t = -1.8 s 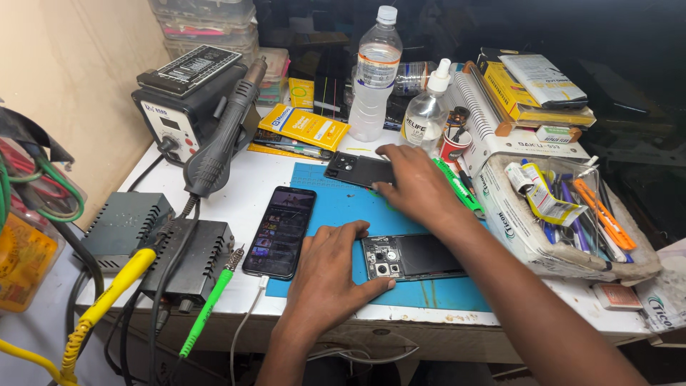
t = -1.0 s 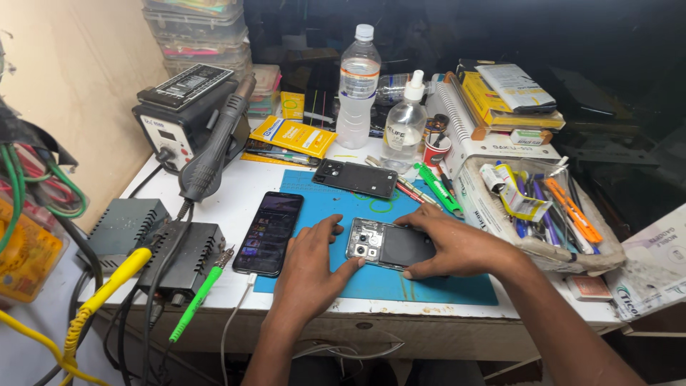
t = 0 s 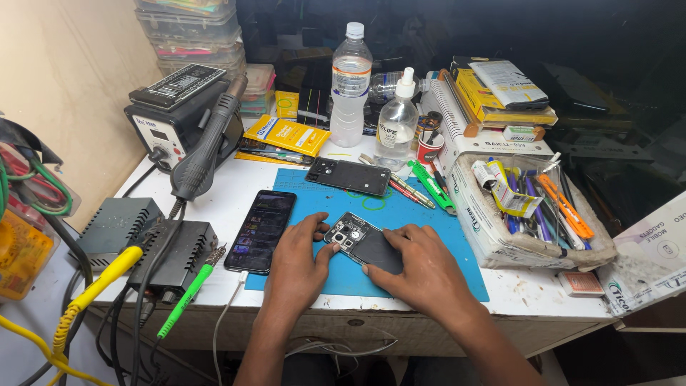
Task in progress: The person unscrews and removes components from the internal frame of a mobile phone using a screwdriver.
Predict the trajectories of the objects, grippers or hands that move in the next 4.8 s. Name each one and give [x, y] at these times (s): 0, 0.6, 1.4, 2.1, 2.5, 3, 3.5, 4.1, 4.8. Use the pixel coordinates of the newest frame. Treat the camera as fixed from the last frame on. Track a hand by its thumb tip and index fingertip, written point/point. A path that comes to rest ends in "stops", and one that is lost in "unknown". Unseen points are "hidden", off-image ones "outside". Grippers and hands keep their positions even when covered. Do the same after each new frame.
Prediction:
opened phone with exposed internal frame: [367, 244] [367, 243] [372, 258] [368, 257] [371, 259] [373, 251] [360, 235] [350, 233] [350, 233]
precision screwdriver with copper cap: hidden hidden hidden hidden [425, 209] [453, 222] [448, 241] [436, 253] [416, 293]
left hand: [335, 248]/[325, 217] [347, 248]/[327, 219] [357, 250]/[328, 221] [381, 302]/[334, 220] [377, 249]/[339, 221] [403, 300]/[340, 214] [368, 280]/[342, 194] [371, 241]/[355, 196] [361, 258]/[361, 229]
right hand: [369, 272]/[389, 233] [362, 266]/[387, 231] [382, 232]/[394, 200] [426, 161]/[439, 151] [422, 207]/[424, 200] [447, 217]/[443, 217] [432, 232]/[431, 228] [418, 242]/[414, 237] [395, 286]/[397, 282]

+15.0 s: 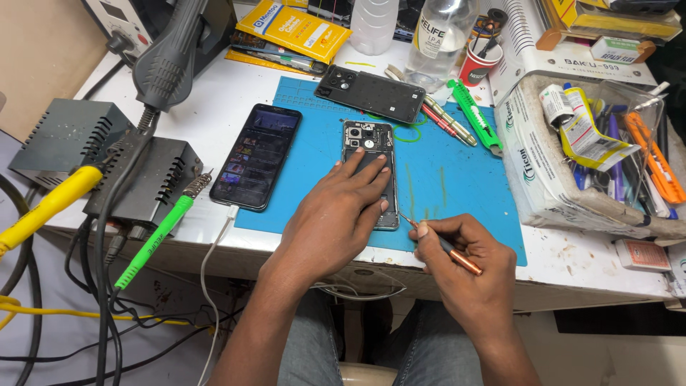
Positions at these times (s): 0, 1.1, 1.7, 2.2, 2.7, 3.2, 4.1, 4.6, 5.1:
left hand: [382, 203]/[385, 174] [392, 231]/[381, 169] [383, 238]/[389, 177] stops

